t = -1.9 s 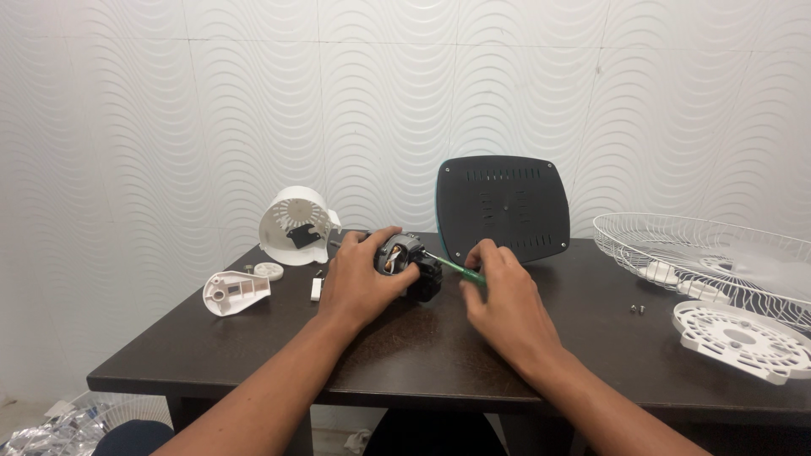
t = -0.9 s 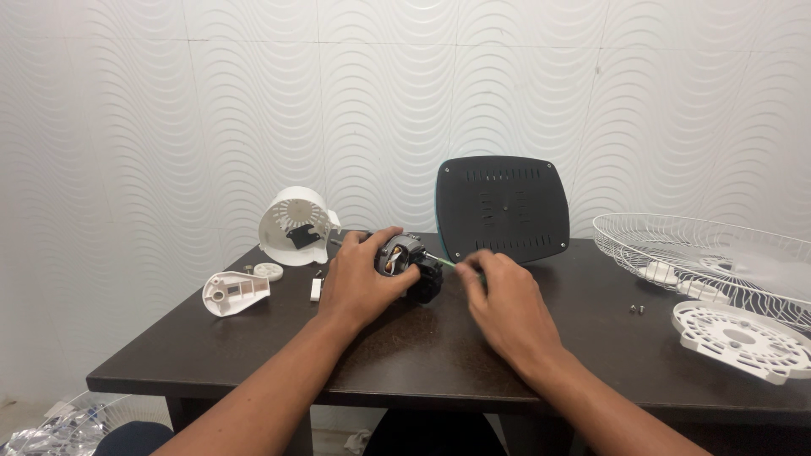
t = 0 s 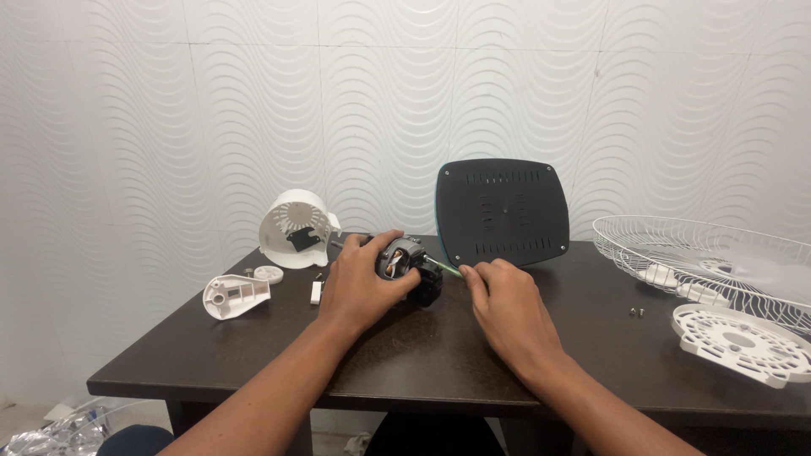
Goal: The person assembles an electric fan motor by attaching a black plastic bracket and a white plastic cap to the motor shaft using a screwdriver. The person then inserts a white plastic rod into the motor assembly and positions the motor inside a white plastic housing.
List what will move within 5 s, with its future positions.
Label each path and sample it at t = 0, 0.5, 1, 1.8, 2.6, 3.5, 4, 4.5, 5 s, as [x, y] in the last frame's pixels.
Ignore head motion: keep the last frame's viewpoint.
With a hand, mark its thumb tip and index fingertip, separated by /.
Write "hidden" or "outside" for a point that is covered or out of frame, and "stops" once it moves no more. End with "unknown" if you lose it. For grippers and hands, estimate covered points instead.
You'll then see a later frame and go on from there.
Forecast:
right hand: [464, 268]/[476, 284] [463, 274]/[470, 278] [456, 280]/[474, 273] [464, 281]/[474, 271] [462, 280]/[472, 274] [464, 273]/[471, 272] [456, 279]/[466, 276] [459, 283]/[466, 277] [462, 285]/[464, 286]

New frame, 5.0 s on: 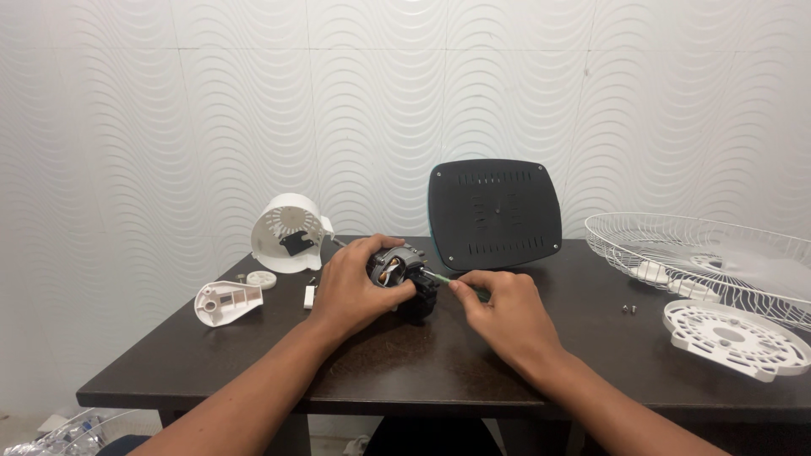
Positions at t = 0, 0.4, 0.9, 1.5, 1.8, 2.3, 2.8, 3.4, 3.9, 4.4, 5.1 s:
fan motor with black bracket: [402, 275] [401, 273] [403, 273] [404, 276] [404, 276] [404, 276] [404, 276] [404, 276] [404, 276] [401, 271] [415, 287]
green-handled screwdriver: [451, 281] [455, 279] [473, 265] [473, 266] [474, 267] [474, 252] [478, 256] [473, 269] [479, 281] [484, 273] [487, 267]
small metal screw: [312, 280] [312, 280] [312, 280] hidden hidden hidden hidden [365, 230] [443, 265] [442, 267] [438, 277]
left hand: [410, 286]/[398, 244] [410, 282]/[393, 245] [399, 274]/[382, 223] [330, 286]/[323, 287] [324, 286]/[326, 287] [336, 287]/[329, 286] [343, 293]/[330, 287] [365, 230]/[359, 232] [437, 267]/[432, 253] [421, 270]/[374, 219] [424, 294]/[413, 240]
right hand: [456, 284]/[458, 285] [458, 280]/[467, 289] [475, 264]/[479, 282] [473, 265]/[474, 287] [473, 261]/[475, 282] [471, 259]/[471, 264] [467, 261]/[473, 263] [450, 268]/[452, 260] [446, 275]/[442, 254] [449, 273]/[450, 265] [447, 280]/[442, 272]

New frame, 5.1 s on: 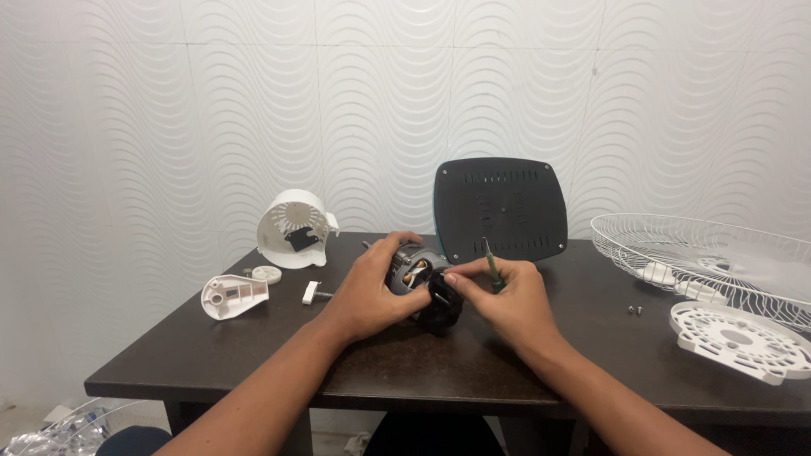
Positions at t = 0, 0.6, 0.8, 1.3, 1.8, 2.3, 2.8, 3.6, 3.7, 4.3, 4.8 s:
fan motor with black bracket: [422, 284] [427, 287] [427, 286] [431, 286] [426, 283] [408, 271] stops
green-handled screwdriver: [492, 266] [496, 261] [498, 261] [486, 264] [490, 267] [462, 274] [464, 275] [461, 270] [457, 269] [458, 278] [450, 280]
small metal screw: [442, 275] [443, 279] [445, 278] [437, 274] [429, 269] [421, 264] stops
left hand: [428, 292]/[418, 238] [432, 290]/[421, 239] [434, 292]/[421, 242] [435, 291]/[419, 244] [432, 299]/[414, 243] [422, 285]/[387, 234] stops
right hand: [451, 278]/[447, 270] [450, 279]/[451, 287] [453, 278]/[453, 284] [455, 280]/[459, 284] [470, 257]/[472, 277] [464, 282]/[467, 269] [466, 281]/[464, 269] [464, 277]/[463, 265] [463, 276]/[463, 266] [463, 284]/[466, 277] [461, 274]/[467, 279]

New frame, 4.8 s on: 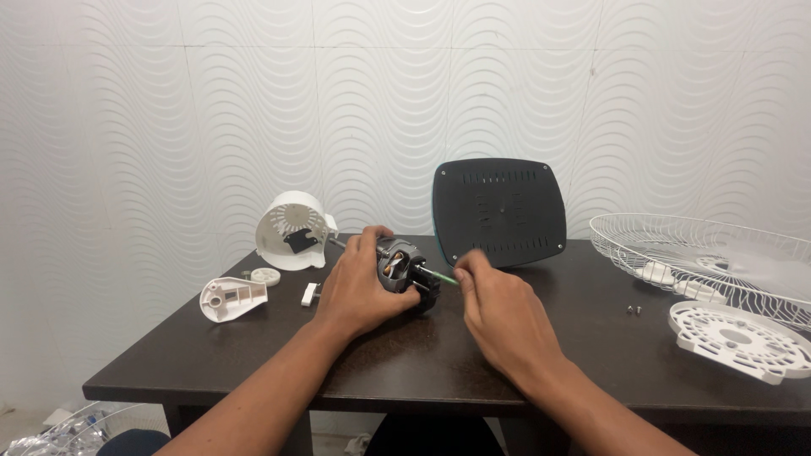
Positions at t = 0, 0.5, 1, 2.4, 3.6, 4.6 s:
left hand: [416, 296]/[386, 235] [413, 292]/[382, 233] [413, 293]/[382, 234] [414, 295]/[386, 235] [414, 295]/[384, 235] [408, 273]/[385, 239]
right hand: [460, 273]/[467, 278] [454, 276]/[463, 276] [458, 283]/[466, 275] [452, 283]/[468, 273] [453, 284]/[462, 280] [453, 275]/[468, 296]

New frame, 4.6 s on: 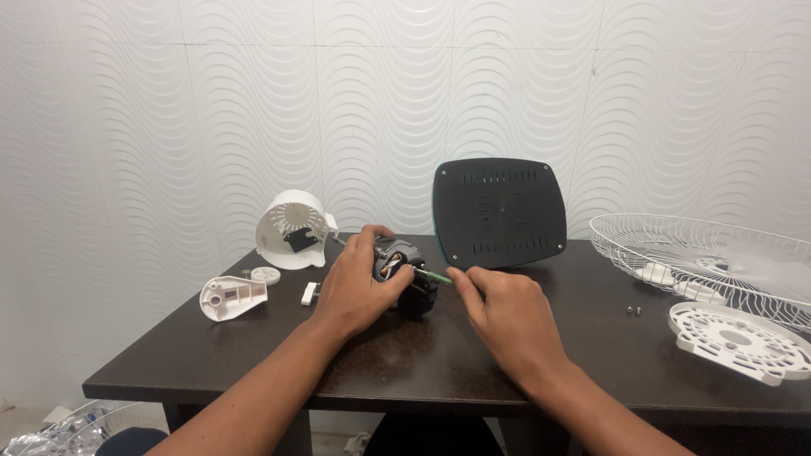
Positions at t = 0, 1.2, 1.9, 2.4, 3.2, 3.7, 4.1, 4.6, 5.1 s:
green-handled screwdriver: [444, 279] [450, 286] [439, 281] [443, 282] [429, 274] [425, 272] [438, 275] [529, 298] [549, 292]
left hand: [408, 273]/[385, 238] [410, 269]/[386, 236] [408, 274]/[389, 238] [414, 293]/[391, 234] [413, 297]/[386, 240] [410, 296]/[383, 238] [409, 293]/[387, 235] [390, 287]/[395, 231] [383, 288]/[401, 235]
right hand: [452, 274]/[468, 296] [446, 294]/[460, 282] [440, 281]/[450, 282] [446, 291]/[452, 284] [434, 279]/[457, 296] [432, 274]/[447, 296] [436, 283]/[455, 302] [529, 304]/[537, 298] [547, 296]/[549, 283]

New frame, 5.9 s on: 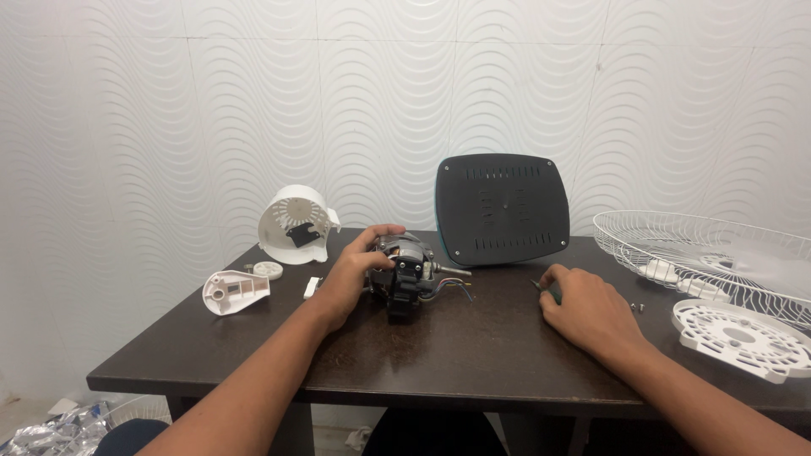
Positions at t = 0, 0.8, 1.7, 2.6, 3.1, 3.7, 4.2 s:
round white plastic cap: [267, 269] [267, 269] [267, 269] [269, 270] [276, 274] [289, 299] [289, 291]
left hand: [386, 265]/[405, 233] [391, 260]/[398, 218] [285, 281]/[255, 252] [268, 280]/[259, 273] [276, 283]/[271, 276] [287, 309]/[280, 302] [288, 291]/[277, 303]
right hand: [549, 297]/[550, 286] [548, 298]/[549, 287] [546, 298]/[547, 287] [545, 299]/[547, 288] [545, 298]/[547, 287] [545, 297]/[547, 287] [529, 292]/[537, 278]

